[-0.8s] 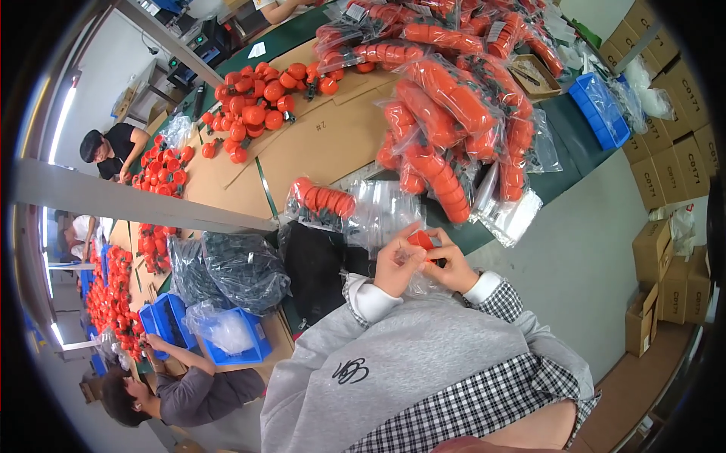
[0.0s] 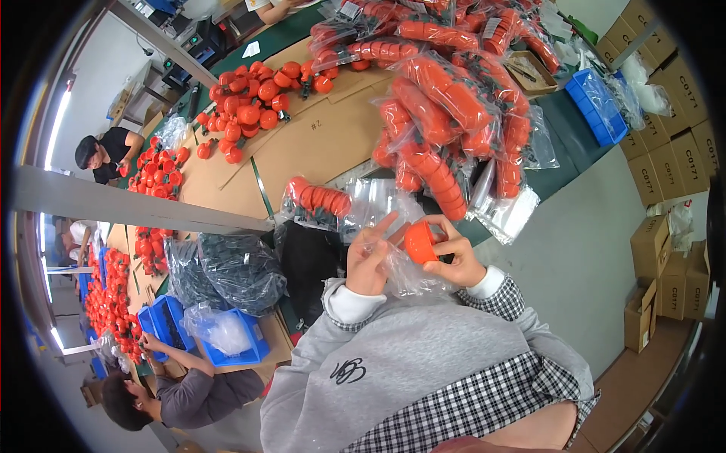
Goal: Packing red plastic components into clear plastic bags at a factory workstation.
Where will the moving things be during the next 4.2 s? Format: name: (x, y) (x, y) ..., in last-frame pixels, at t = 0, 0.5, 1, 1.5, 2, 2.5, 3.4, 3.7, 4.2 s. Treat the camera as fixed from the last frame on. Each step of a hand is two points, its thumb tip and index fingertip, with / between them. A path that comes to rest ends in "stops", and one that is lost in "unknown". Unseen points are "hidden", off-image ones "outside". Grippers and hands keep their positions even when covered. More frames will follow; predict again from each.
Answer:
red round plastic component: (420, 242) (419, 259) (459, 238) (405, 221) (355, 223) (363, 215) (366, 289) (374, 285) (341, 272)
crumpled empty clear plastic bag: (408, 270) (405, 279) (426, 268) (435, 230) (435, 230) (435, 230) hidden hidden hidden
clear bag of red components: (318, 200) (318, 200) (318, 200) (318, 200) (327, 211) (335, 214) (343, 296) (350, 303) (326, 289)
white printed paper slip: hidden hidden hidden hidden hidden hidden (322, 220) (324, 216) (322, 164)
left hand: (383, 242)/(384, 244) (408, 236)/(407, 236) (408, 215)/(392, 200) (382, 247)/(360, 245) (367, 251)/(363, 253) (373, 253)/(368, 257) (314, 309)/(317, 316) (335, 312)/(337, 319) (296, 288)/(302, 299)
right hand: (424, 271)/(418, 254) (427, 286)/(422, 279) (486, 253)/(448, 233) (408, 236)/(409, 231) (358, 233)/(356, 236) (359, 225)/(366, 222) (337, 218)/(342, 209) (334, 223)/(340, 210) (337, 186)/(333, 182)

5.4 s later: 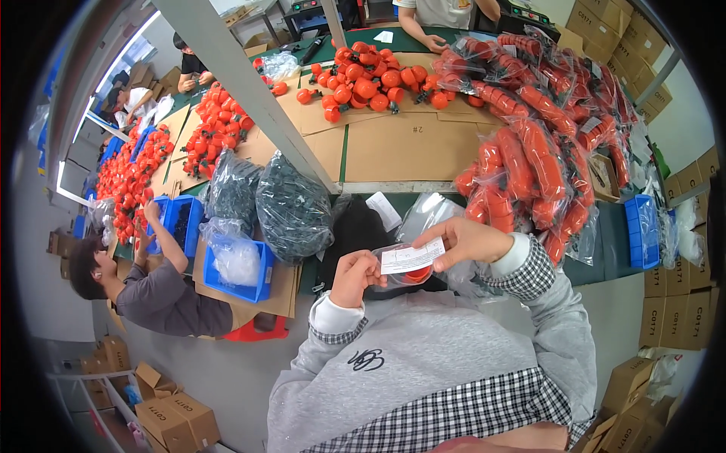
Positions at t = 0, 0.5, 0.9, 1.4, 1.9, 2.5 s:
white printed paper slip: (412, 257) (415, 272) (407, 273) (403, 270) (401, 273) hidden
left hand: (372, 259)/(374, 270) (378, 271)/(378, 284) (381, 275)/(381, 287) stops
right hand: (433, 263)/(417, 250) (443, 276)/(428, 269) (432, 272)/(421, 260) (426, 276)/(423, 264) (416, 268)/(419, 266) (411, 269)/(413, 266)

